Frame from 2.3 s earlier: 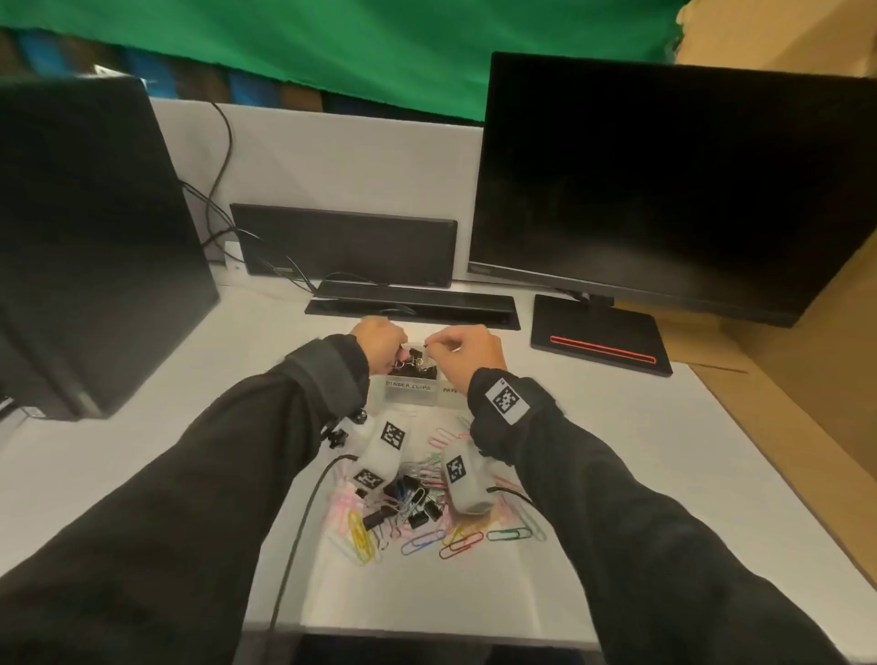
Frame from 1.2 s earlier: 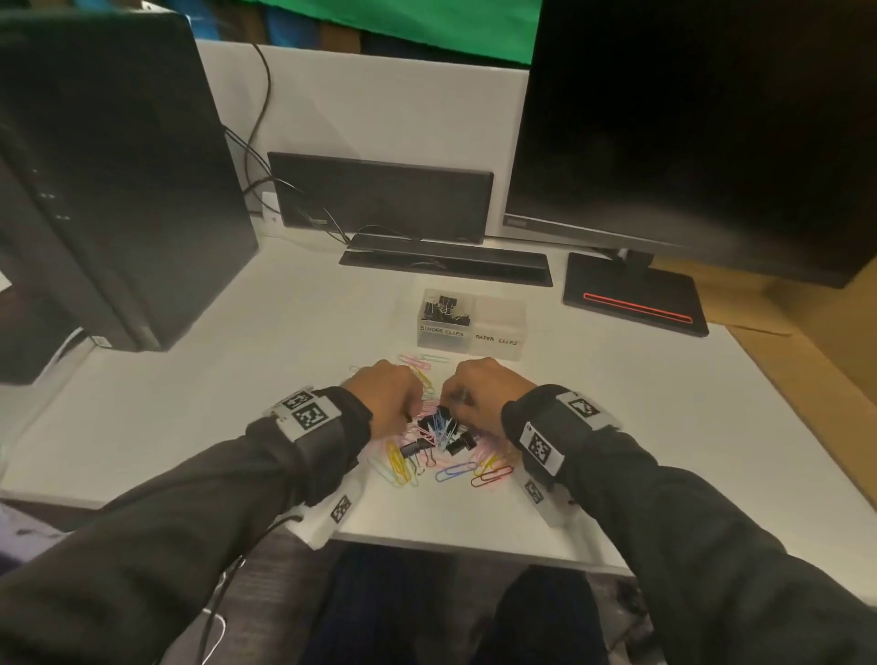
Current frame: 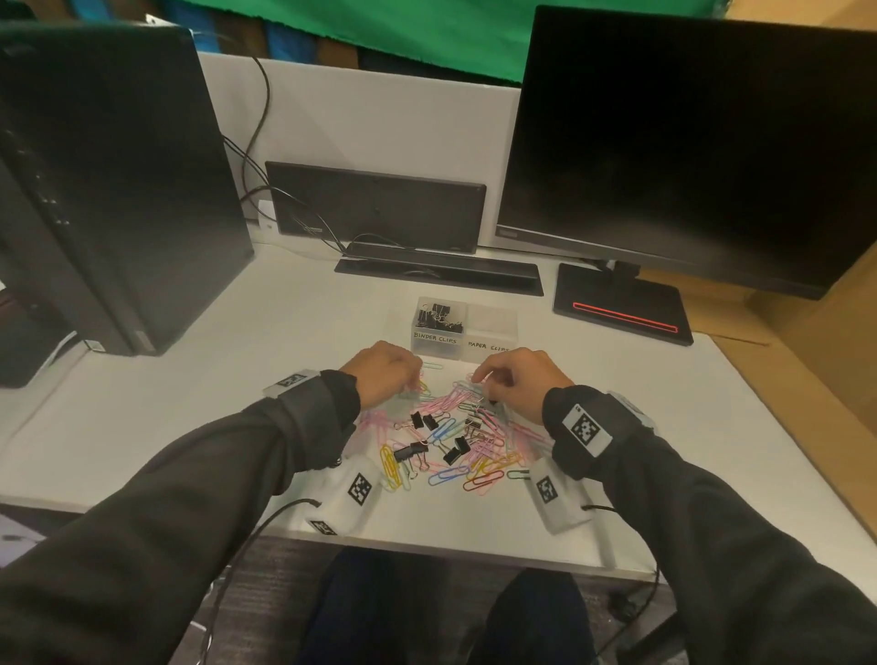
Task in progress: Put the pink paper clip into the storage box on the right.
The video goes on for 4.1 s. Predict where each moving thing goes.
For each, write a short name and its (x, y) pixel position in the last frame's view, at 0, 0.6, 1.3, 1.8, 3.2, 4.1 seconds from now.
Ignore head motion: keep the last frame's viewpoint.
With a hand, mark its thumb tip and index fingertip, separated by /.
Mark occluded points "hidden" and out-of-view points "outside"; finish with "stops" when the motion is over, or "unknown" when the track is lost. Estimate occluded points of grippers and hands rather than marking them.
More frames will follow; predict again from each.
black binder clip: hidden (412, 397) (405, 364) (400, 339) hidden hidden
black binder clip: (489, 402) (472, 416) (492, 419) (489, 403) hidden hidden
left hand: (413, 373)/(414, 392) (430, 419)/(420, 401) (409, 400)/(399, 409) (406, 329)/(417, 335) (418, 336)/(432, 334) (426, 372)/(431, 385)
right hand: (490, 383)/(474, 383) (476, 410)/(459, 412) (496, 390)/(477, 390) (492, 409)/(480, 403) (457, 306)/(442, 285) (453, 437)/(439, 435)

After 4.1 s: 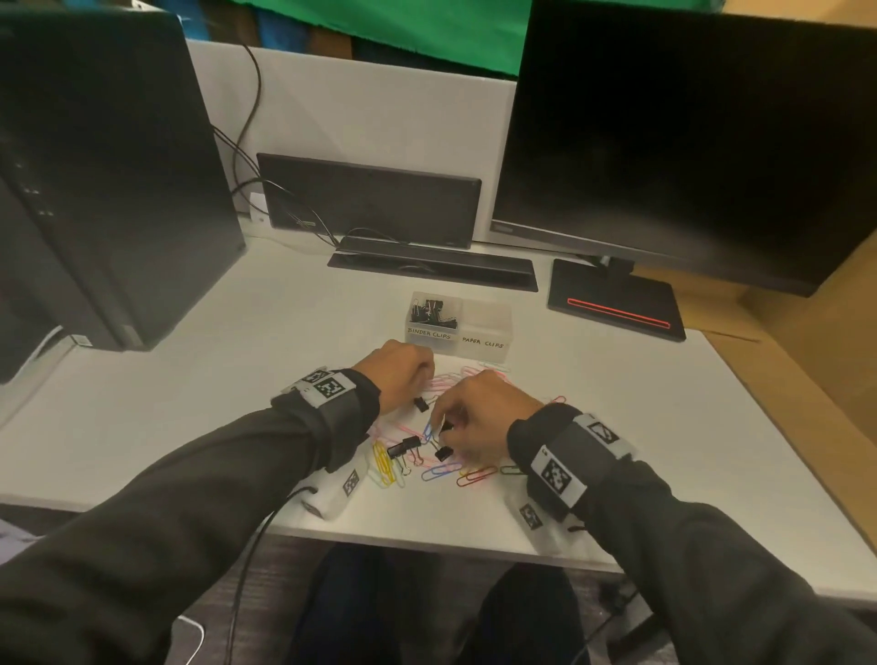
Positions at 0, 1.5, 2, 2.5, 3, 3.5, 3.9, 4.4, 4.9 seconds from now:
black binder clip: (403, 447) (390, 429) (376, 384) hidden hidden hidden hidden hidden hidden
black binder clip: (421, 404) (421, 404) (421, 404) (421, 404) (421, 404) (415, 397) (457, 290) hidden hidden
black binder clip: (444, 452) (407, 425) (440, 383) (435, 305) hidden hidden hidden hidden hidden
left hand: (420, 368)/(425, 381) (397, 444)/(390, 434) (384, 395)/(373, 397) (402, 319)/(398, 329) (436, 309)/(439, 314) (436, 315)/(437, 286) (414, 286)/(420, 277) (366, 388)/(349, 383) (359, 368)/(361, 365)
right hand: (447, 433)/(433, 431) (414, 428)/(408, 421) (440, 386)/(427, 379) (440, 299)/(436, 300) (431, 391)/(432, 382) (419, 395)/(396, 375) (467, 290)/(453, 285) (396, 374)/(400, 365) (409, 358)/(397, 357)

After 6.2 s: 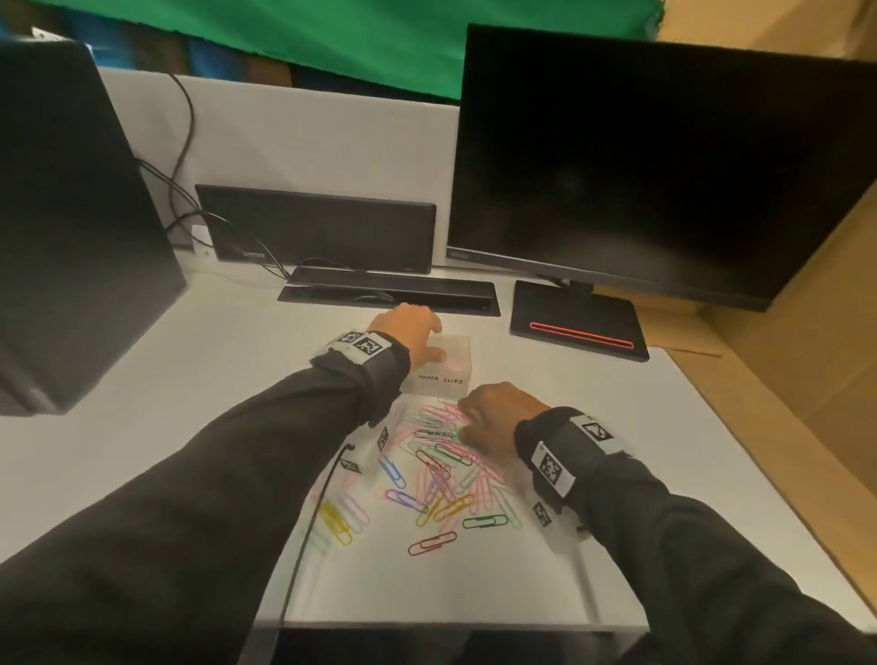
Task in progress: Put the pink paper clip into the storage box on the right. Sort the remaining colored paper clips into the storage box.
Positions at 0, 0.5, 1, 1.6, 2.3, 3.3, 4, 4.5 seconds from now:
pink paper clip: hidden hidden (435, 406) (443, 344) (442, 362) (442, 362) hidden hidden
pink paper clip: hidden hidden hidden hidden hidden (430, 421) (433, 344) hidden
left hand: (447, 352)/(436, 330) (399, 449)/(380, 431) (380, 420)/(385, 421) (361, 434)/(343, 409) (351, 428)/(363, 423) (371, 417)/(372, 408) (387, 389)/(386, 390) (443, 350)/(439, 332)
right hand: (465, 427)/(477, 429) (434, 431)/(439, 425) (449, 410)/(437, 404) (444, 347)/(442, 345) (499, 406)/(501, 414) (440, 434)/(426, 417) (433, 342)/(433, 334) (534, 420)/(529, 402)

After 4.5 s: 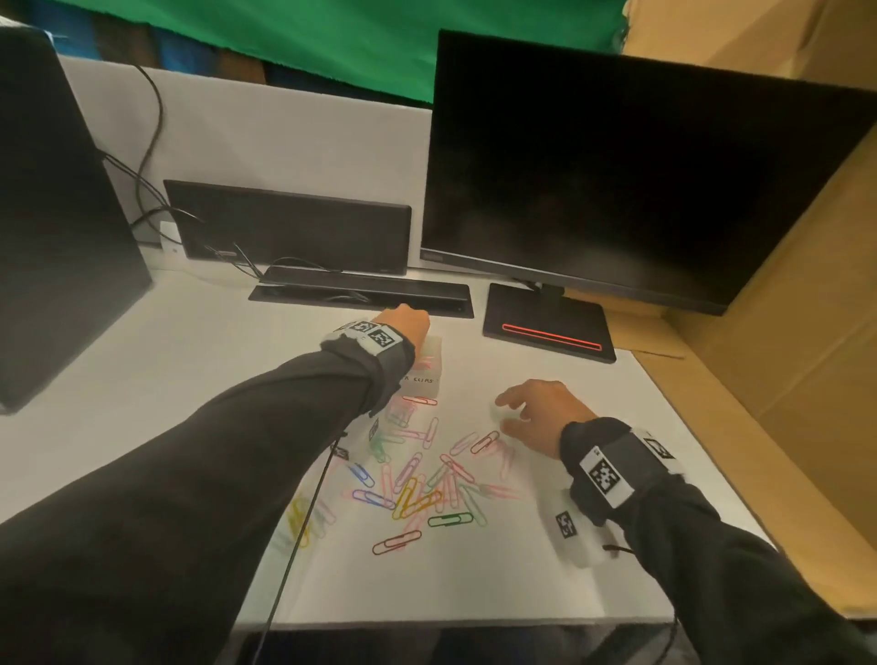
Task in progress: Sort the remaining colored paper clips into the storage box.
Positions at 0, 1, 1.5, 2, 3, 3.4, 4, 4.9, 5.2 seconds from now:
bunch of colored paper clips: hidden (427, 468) (434, 458) (426, 449) (427, 372) (403, 350) (403, 355) (403, 364) hidden
bunch of colored paper clips: hidden (410, 504) (410, 465) (399, 452) (373, 435) (379, 366) hidden hidden hidden
left hand: (414, 350)/(410, 333) (404, 535)/(391, 508) (413, 493)/(403, 444) (387, 469)/(401, 426) (347, 421)/(359, 425) (368, 368)/(364, 387) (428, 353)/(420, 341) (298, 538)/(277, 490) (338, 482)/(311, 467)
right hand: (501, 419)/(497, 402) (462, 511)/(437, 439) (436, 493)/(426, 430) (423, 477)/(421, 435) (434, 376)/(434, 368) (411, 354)/(414, 343) (471, 428)/(472, 410) (400, 459)/(385, 449) (390, 477)/(383, 436)

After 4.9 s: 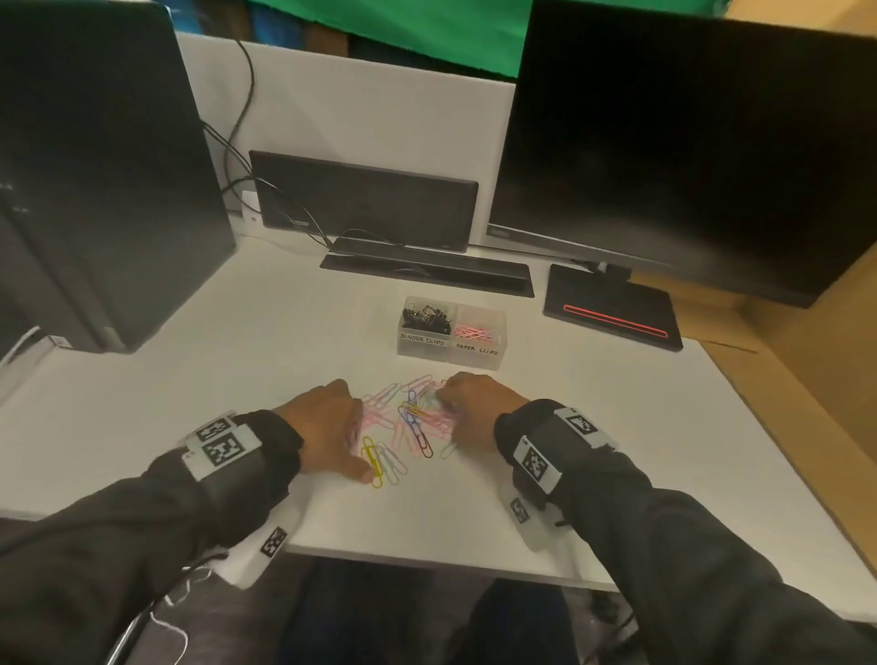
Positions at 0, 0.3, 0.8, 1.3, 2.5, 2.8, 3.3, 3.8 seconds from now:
bunch of colored paper clips: (430, 409) (441, 416) (437, 408) (451, 390) (475, 326) (468, 328) (475, 332) (475, 332)
left hand: (375, 482)/(354, 439) (410, 437)/(387, 421) (419, 439)/(414, 410) (408, 390)/(408, 392) (416, 375)/(416, 349) (350, 482)/(368, 409) (399, 425)/(394, 402) (406, 424)/(401, 398)
right hand: (466, 423)/(451, 413) (456, 438)/(448, 401) (437, 436)/(429, 393) (457, 394)/(462, 403) (474, 323)/(480, 318) (468, 329)/(470, 316) (441, 412)/(457, 411) (421, 417)/(420, 400)

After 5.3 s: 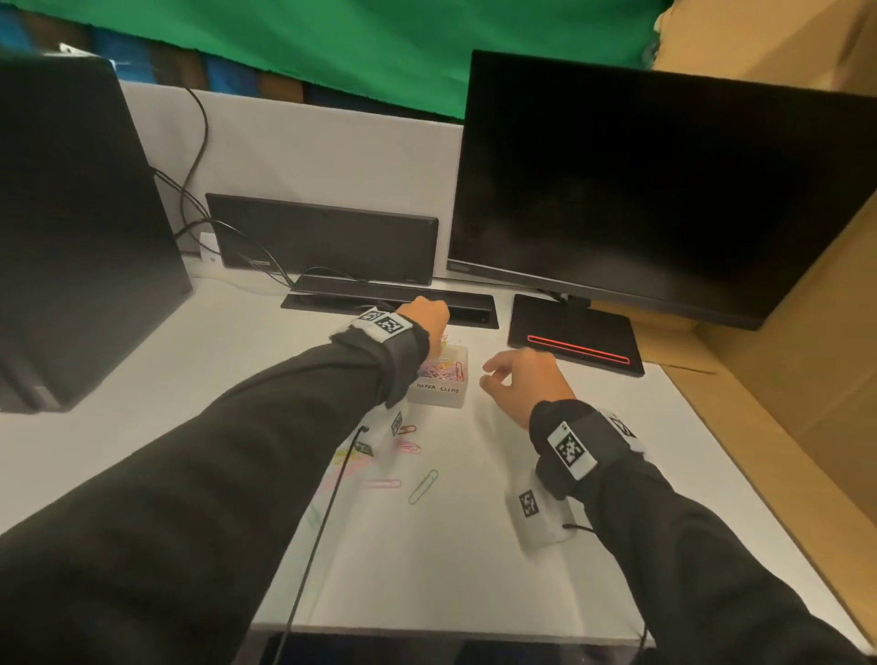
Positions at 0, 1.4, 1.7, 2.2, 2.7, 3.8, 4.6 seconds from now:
bunch of colored paper clips: (441, 348) (433, 371) hidden hidden hidden hidden hidden
small bunch of colored paper clips: (359, 459) (361, 443) (375, 451) (381, 453) (372, 445) (441, 368) (441, 368)
pink paper clips: hidden (386, 465) (395, 459) (395, 461) (404, 437) (481, 386) hidden
left hand: (435, 346)/(434, 334) (380, 480)/(357, 439) (375, 475)/(359, 461) (381, 468)/(360, 465) (362, 446)/(358, 435) (446, 333)/(448, 330) (361, 447)/(356, 441)
right hand: (483, 374)/(483, 368) (394, 465)/(387, 422) (423, 471)/(396, 439) (401, 480)/(421, 465) (415, 441)/(413, 418) (484, 387)/(478, 376) (414, 421)/(397, 405)

